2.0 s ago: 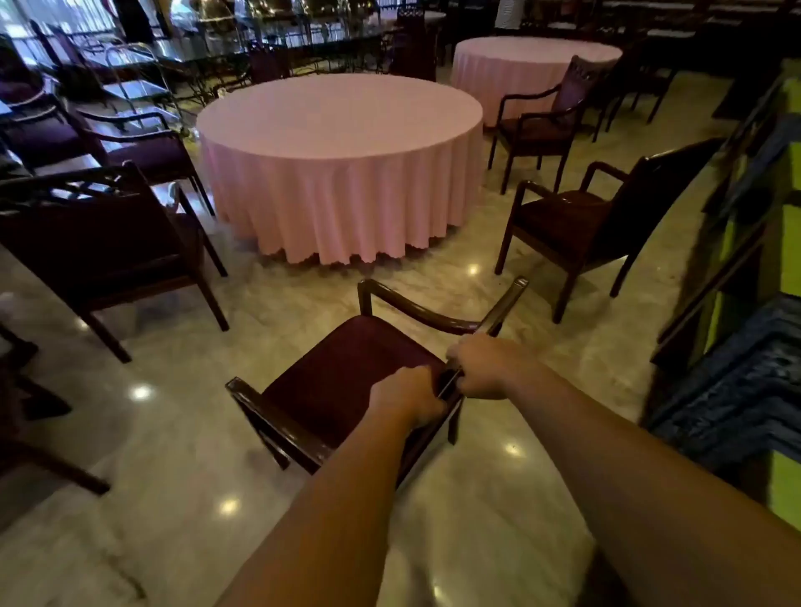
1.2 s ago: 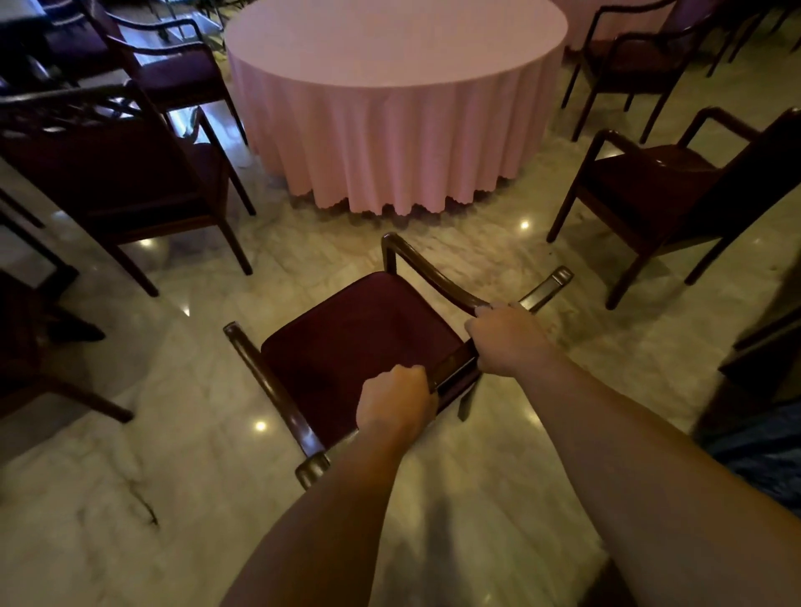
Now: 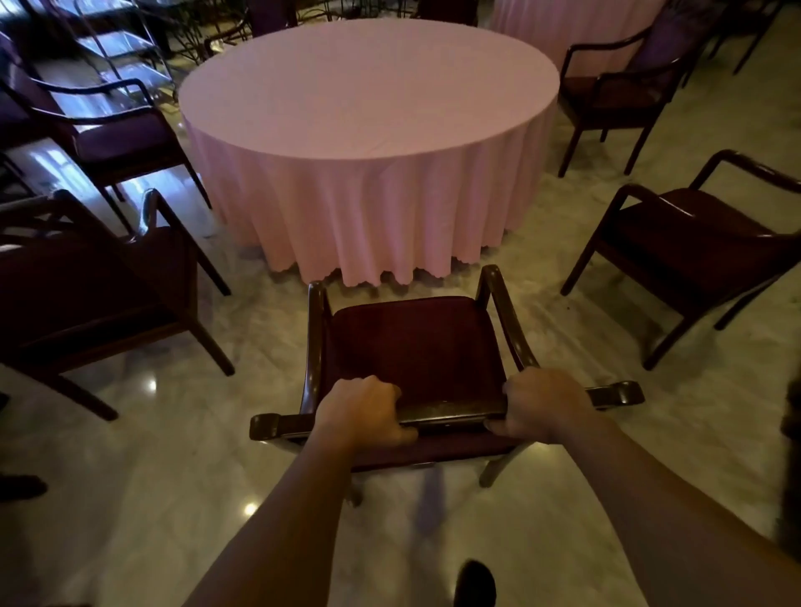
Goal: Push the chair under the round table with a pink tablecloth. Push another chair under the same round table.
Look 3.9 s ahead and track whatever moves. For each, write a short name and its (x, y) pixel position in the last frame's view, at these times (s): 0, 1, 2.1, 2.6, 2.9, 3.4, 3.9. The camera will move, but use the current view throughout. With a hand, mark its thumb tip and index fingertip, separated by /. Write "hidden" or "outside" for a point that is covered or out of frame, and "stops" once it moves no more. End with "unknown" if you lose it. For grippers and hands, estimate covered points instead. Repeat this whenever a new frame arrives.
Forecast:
dark wooden armchair with maroon upholstery: (416, 382) (411, 288) (412, 252) (412, 248) (412, 250) (416, 242) (414, 241)
left hand: (418, 428)/(392, 412) (417, 234)/(398, 234) (423, 173)/(410, 173) (421, 167)/(410, 168) (421, 169)/(407, 168) (447, 158)/(437, 152) (608, 181)/(600, 180)
right hand: (482, 422)/(513, 413) (459, 231)/(479, 226) (458, 170)/(473, 169) (458, 162)/(472, 161) (457, 163)/(470, 159) (494, 153)/(499, 158) (639, 191)/(649, 201)

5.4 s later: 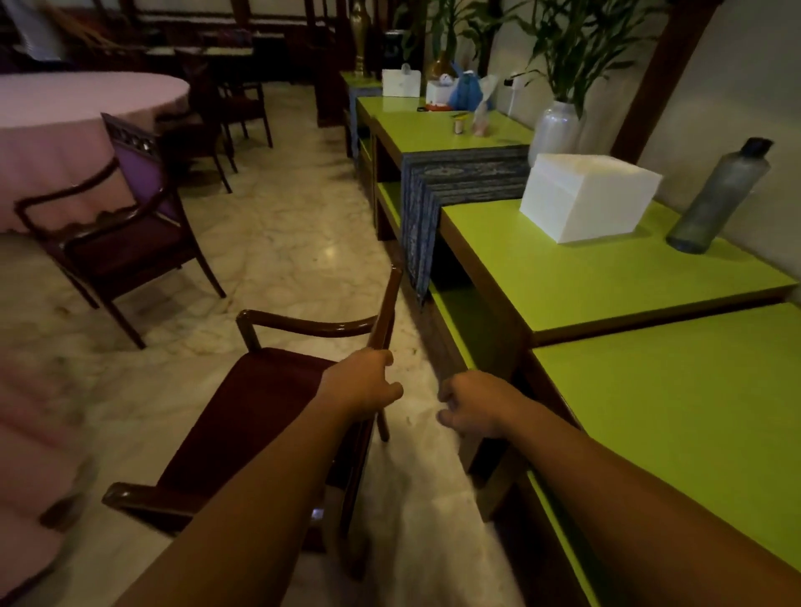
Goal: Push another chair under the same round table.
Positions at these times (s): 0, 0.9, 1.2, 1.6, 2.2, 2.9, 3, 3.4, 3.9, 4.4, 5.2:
dark wooden armchair with maroon upholstery: (288, 419) (295, 425) (273, 426) (233, 424) (180, 425) (134, 413) (123, 414) (82, 420) (35, 425) (16, 425) (5, 433)
left hand: (404, 385)/(393, 365) (367, 376)/(351, 385) (333, 379)/(316, 392) (267, 375)/(247, 393) (194, 367)/(174, 384) (161, 313)/(147, 334) (149, 313)/(136, 333) (101, 311)/(86, 331) (32, 311)/(17, 330) outside outside
right hand: (434, 413)/(439, 397) (381, 343)/(361, 327) (354, 350)/(348, 336) (292, 339)/(285, 333) (222, 327)/(213, 325) (169, 287)/(159, 287) (159, 287)/(149, 287) (110, 285)/(106, 285) (46, 287)/(43, 281) (2, 292)/outside outside

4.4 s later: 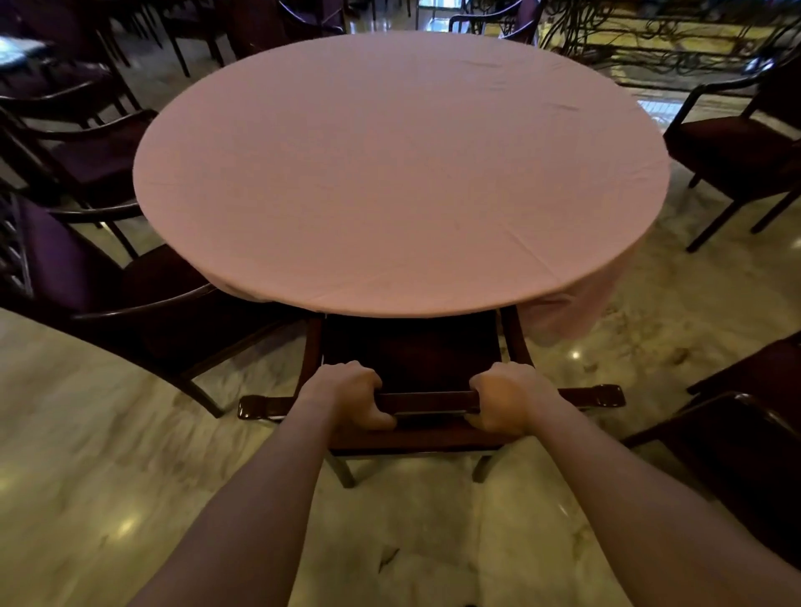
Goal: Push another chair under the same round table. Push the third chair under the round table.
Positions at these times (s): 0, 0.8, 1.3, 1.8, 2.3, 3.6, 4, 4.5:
dark wooden armchair with maroon upholstery: (416, 388) (413, 380) (414, 386) (511, 377) stops
dark wooden armchair with maroon upholstery: (745, 444) (745, 444) (745, 444) (745, 444) (745, 444) (745, 444) (745, 444) outside
left hand: (395, 416)/(376, 402) (392, 391)/(369, 378) (400, 416)/(384, 354) (575, 568)/(568, 541) outside outside outside outside
right hand: (466, 413)/(479, 406) (459, 386)/(473, 374) (482, 419)/(492, 355) outside/(679, 601) outside outside outside outside

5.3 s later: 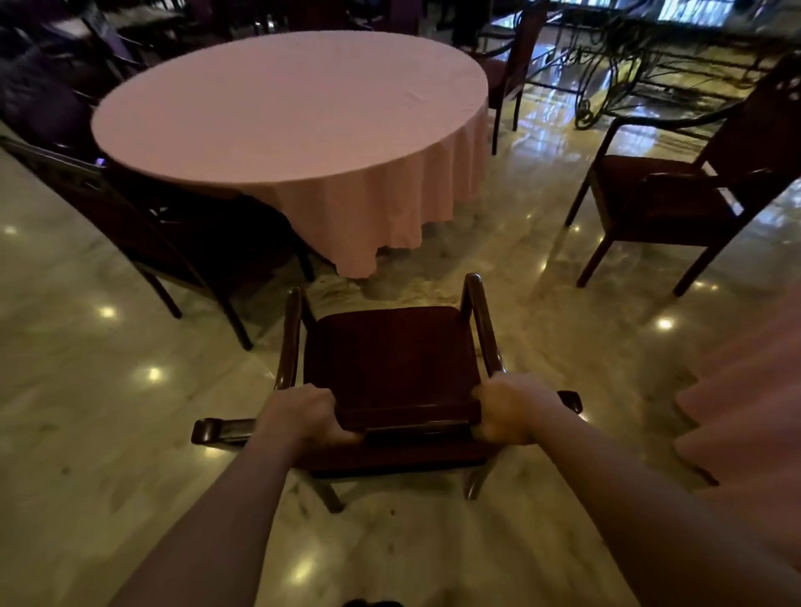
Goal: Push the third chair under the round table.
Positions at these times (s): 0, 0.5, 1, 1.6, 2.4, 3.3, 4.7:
dark wooden armchair with maroon upholstery: (394, 394) (411, 345) (420, 300) (426, 249) (425, 209) (414, 191) (434, 175)
left hand: (369, 432)/(326, 429) (407, 349)/(370, 355) (429, 281)/(398, 290) (445, 214)/(420, 221) (444, 169)/(419, 181) (422, 154)/(403, 160) (472, 144)/(458, 144)
right hand: (472, 428)/(480, 418) (496, 339)/(503, 334) (503, 270)/(506, 266) (502, 201)/(505, 200) (490, 155)/(494, 151) (468, 140)/(472, 140) (507, 124)/(494, 118)

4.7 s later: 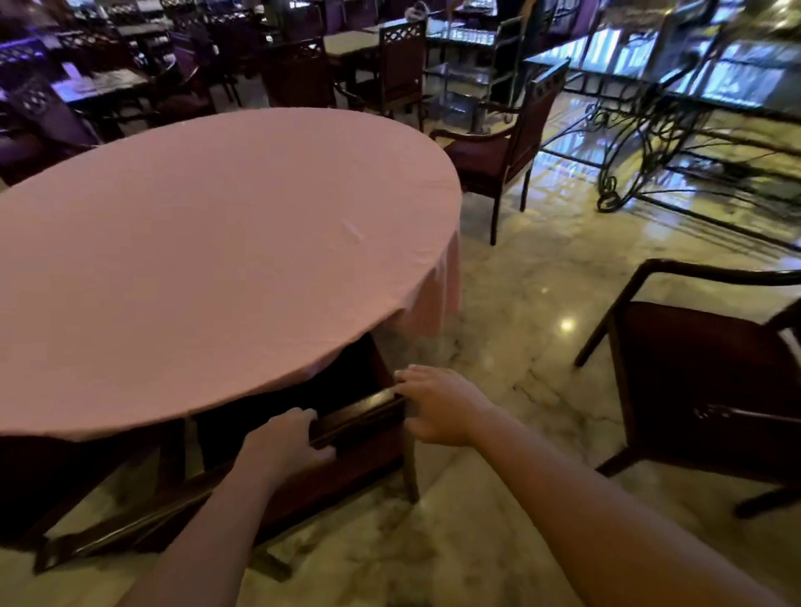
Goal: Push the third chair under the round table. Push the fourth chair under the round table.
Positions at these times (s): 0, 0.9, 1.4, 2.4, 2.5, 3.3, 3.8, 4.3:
dark wooden armchair with maroon upholstery: (294, 457) hidden hidden hidden hidden (366, 428) stops
dark wooden armchair with maroon upholstery: (707, 382) (707, 382) (707, 382) (692, 384) (697, 382) (642, 380) (621, 380) (593, 363)
left hand: (338, 449)/(322, 429) outside outside outside outside outside outside outside
right hand: (405, 421)/(391, 385) outside outside outside outside outside outside outside

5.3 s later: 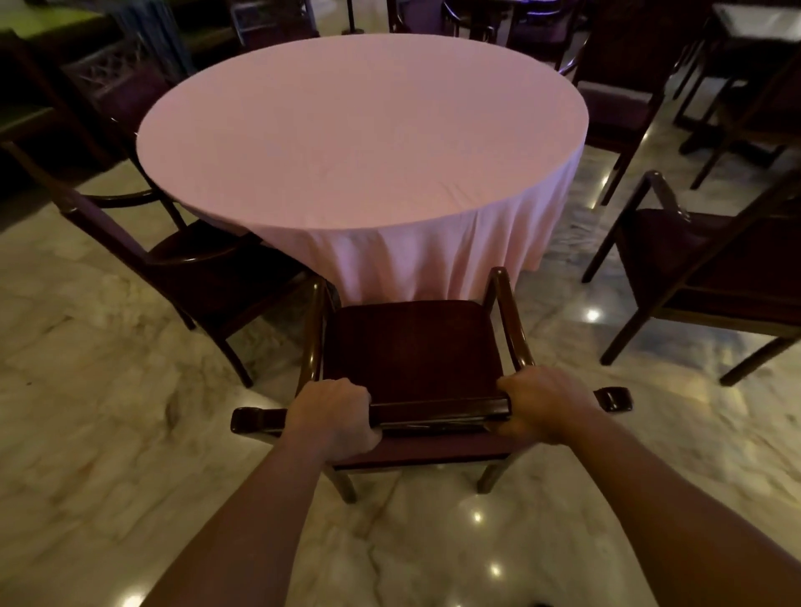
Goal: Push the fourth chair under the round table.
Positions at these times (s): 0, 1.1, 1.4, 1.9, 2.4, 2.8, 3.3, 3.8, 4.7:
dark wooden armchair with maroon upholstery: (416, 386) (469, 270) (463, 252) (461, 238) (465, 232) (464, 237) (459, 244) (459, 251) (475, 254)
left hand: (382, 425)/(361, 424) (460, 273)/(440, 279) (455, 251)/(437, 256) (448, 231)/(432, 233) (444, 232)/(429, 226) (449, 229)/(424, 234) (434, 240)/(412, 242) (435, 245)/(412, 247) (465, 234)/(454, 226)
right hand: (483, 421)/(499, 405) (527, 258)/(531, 248) (518, 236)/(522, 226) (508, 215)/(511, 208) (509, 208)/(513, 200) (509, 208)/(522, 201) (497, 224)/(508, 213) (500, 227)/(508, 218) (536, 226)/(524, 200)

